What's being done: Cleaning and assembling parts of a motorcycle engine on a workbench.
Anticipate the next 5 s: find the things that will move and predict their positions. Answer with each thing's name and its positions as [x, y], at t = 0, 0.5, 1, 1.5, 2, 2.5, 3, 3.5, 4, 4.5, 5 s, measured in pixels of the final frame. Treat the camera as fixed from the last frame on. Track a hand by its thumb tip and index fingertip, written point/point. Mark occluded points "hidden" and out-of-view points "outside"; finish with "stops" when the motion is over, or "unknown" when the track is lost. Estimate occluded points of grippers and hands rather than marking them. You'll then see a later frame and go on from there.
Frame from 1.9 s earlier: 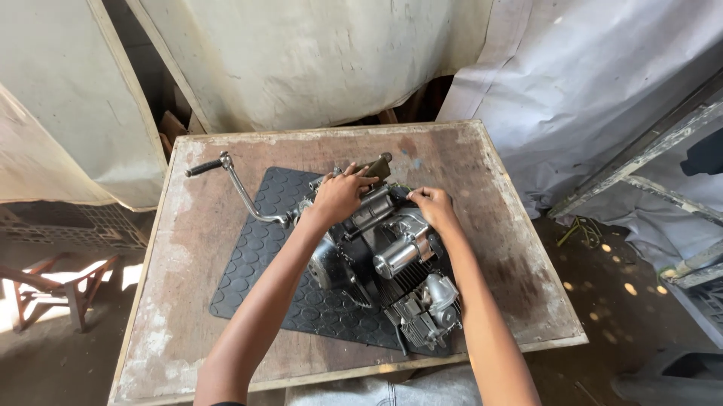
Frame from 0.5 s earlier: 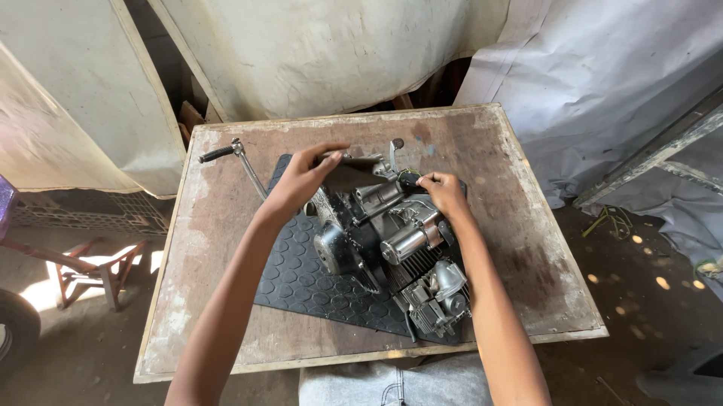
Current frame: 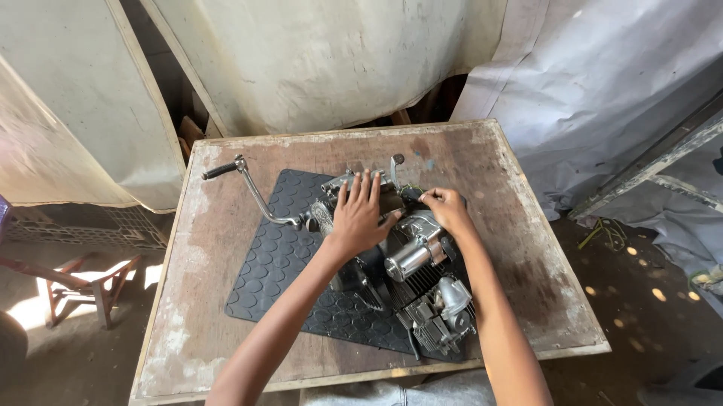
dark olive folded sandpaper sheet: [380, 200] [367, 173] [372, 155] [371, 183] [366, 179] [374, 198] [375, 179] [371, 193] [383, 186] [368, 178] [364, 179]
left hand: [399, 213]/[376, 176] [377, 178]/[368, 166] [366, 134]/[369, 114] [395, 191]/[380, 178] [399, 186]/[368, 178] [393, 232]/[378, 192] [397, 199]/[374, 158] [391, 231]/[372, 187] [399, 208]/[390, 170] [361, 187]/[360, 180] [350, 177]/[352, 173]
right hand: [422, 200]/[419, 199] [422, 199]/[420, 198] [419, 199]/[417, 200] [422, 197]/[419, 196] [422, 201]/[420, 199] [419, 196]/[421, 194] [395, 185]/[394, 179] [403, 191]/[395, 182] [400, 189]/[391, 173] [384, 188]/[380, 177] [379, 191]/[380, 182]

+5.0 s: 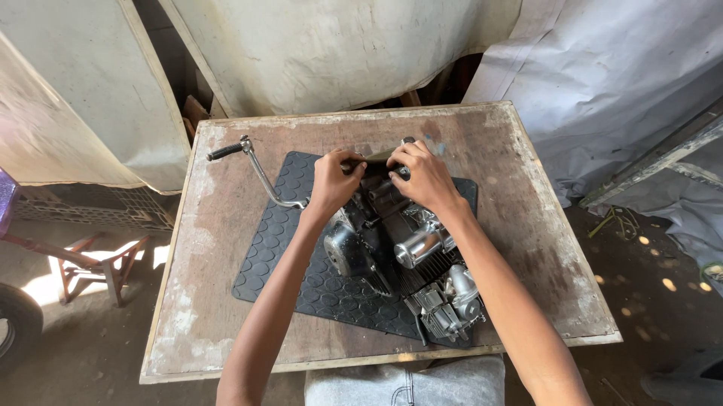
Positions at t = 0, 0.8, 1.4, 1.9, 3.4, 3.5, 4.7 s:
left hand: [362, 162]/[364, 158] [353, 175]/[353, 176] [363, 189]/[351, 182] [366, 172]/[358, 170] [369, 165]/[382, 159] [360, 174]/[372, 161] [369, 182]/[375, 176]
right hand: [392, 176]/[392, 167] [393, 173]/[392, 169] [393, 174]/[394, 162] [391, 167]/[387, 157] [411, 156]/[406, 156] [410, 158]/[407, 154] [404, 169]/[405, 159]

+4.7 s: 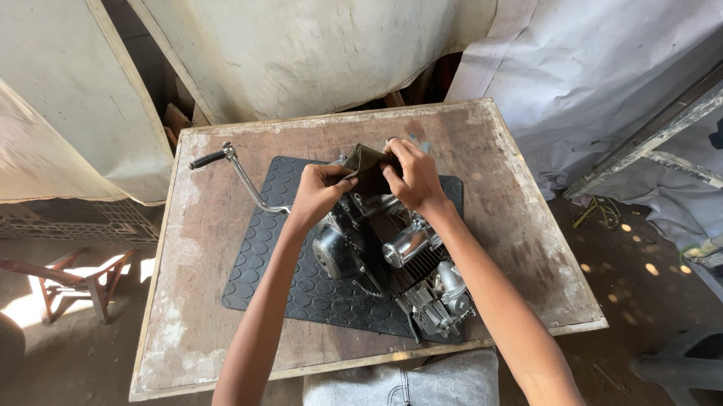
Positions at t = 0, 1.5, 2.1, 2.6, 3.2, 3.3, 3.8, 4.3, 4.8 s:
dark olive folded sandpaper sheet: [367, 169] [366, 172] [374, 189] [372, 188] [380, 186] [379, 185] [372, 181] [361, 161] [376, 176]
left hand: [351, 182]/[357, 176] [352, 168]/[359, 152] [366, 181]/[364, 176] [358, 169]/[361, 163] [372, 183]/[374, 172] [369, 188]/[371, 178] [352, 177]/[348, 167] [350, 148]/[348, 147] [383, 181]/[370, 167]
right hand: [385, 168]/[385, 158] [381, 159]/[379, 154] [387, 176]/[385, 167] [380, 178]/[378, 168] [391, 171]/[390, 166] [399, 170]/[395, 171] [390, 170]/[383, 149] [401, 158]/[401, 137] [405, 155]/[409, 136]

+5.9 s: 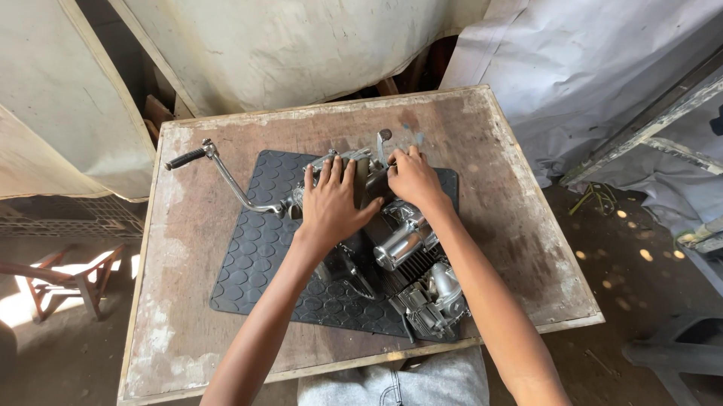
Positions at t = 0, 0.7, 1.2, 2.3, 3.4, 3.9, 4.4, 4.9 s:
dark olive folded sandpaper sheet: [355, 180] [355, 167] [351, 173] [353, 178] [351, 181] [361, 157] [358, 184] [353, 171]
left hand: [380, 203]/[350, 160] [384, 190]/[371, 143] [378, 204]/[366, 158] [377, 209]/[366, 166] [372, 210]/[364, 171] [388, 186]/[376, 151] [371, 209]/[367, 175] [374, 192]/[363, 170]

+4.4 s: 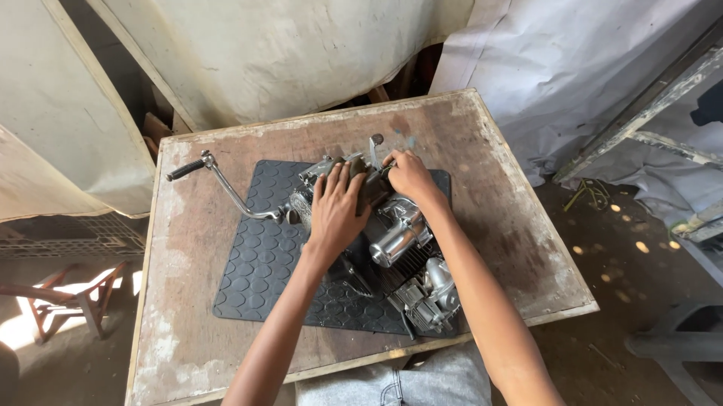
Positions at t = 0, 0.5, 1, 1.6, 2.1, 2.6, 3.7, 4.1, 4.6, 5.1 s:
dark olive folded sandpaper sheet: [352, 183] [347, 171] [353, 165] [352, 170] [350, 167] [352, 164] [322, 142] [346, 166] [329, 180] [354, 193]
left hand: [367, 207]/[361, 174] [368, 190]/[357, 170] [370, 194]/[365, 169] [370, 190]/[368, 168] [370, 189]/[364, 167] [373, 186]/[357, 147] [339, 140]/[356, 151] [343, 151]/[342, 150] [320, 166]/[316, 157] [347, 177]/[348, 181]
right hand: [397, 169]/[383, 167] [395, 169]/[385, 167] [391, 165]/[386, 165] [385, 166]/[384, 165] stops

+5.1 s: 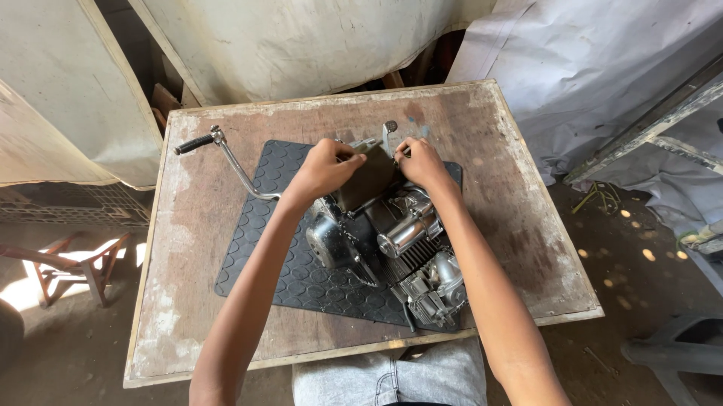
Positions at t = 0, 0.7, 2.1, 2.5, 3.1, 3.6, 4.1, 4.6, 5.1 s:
dark olive folded sandpaper sheet: [366, 177] [354, 171] [374, 159] [366, 141] [356, 168] [366, 152] [358, 160] [368, 142] [350, 172]
left hand: [360, 160]/[361, 164] [336, 156]/[327, 155] [386, 166]/[366, 149] [387, 153]/[367, 133] [377, 193]/[366, 153] [391, 183]/[378, 129] [393, 186]/[367, 137] [397, 170]/[373, 123] [376, 178]/[360, 146]

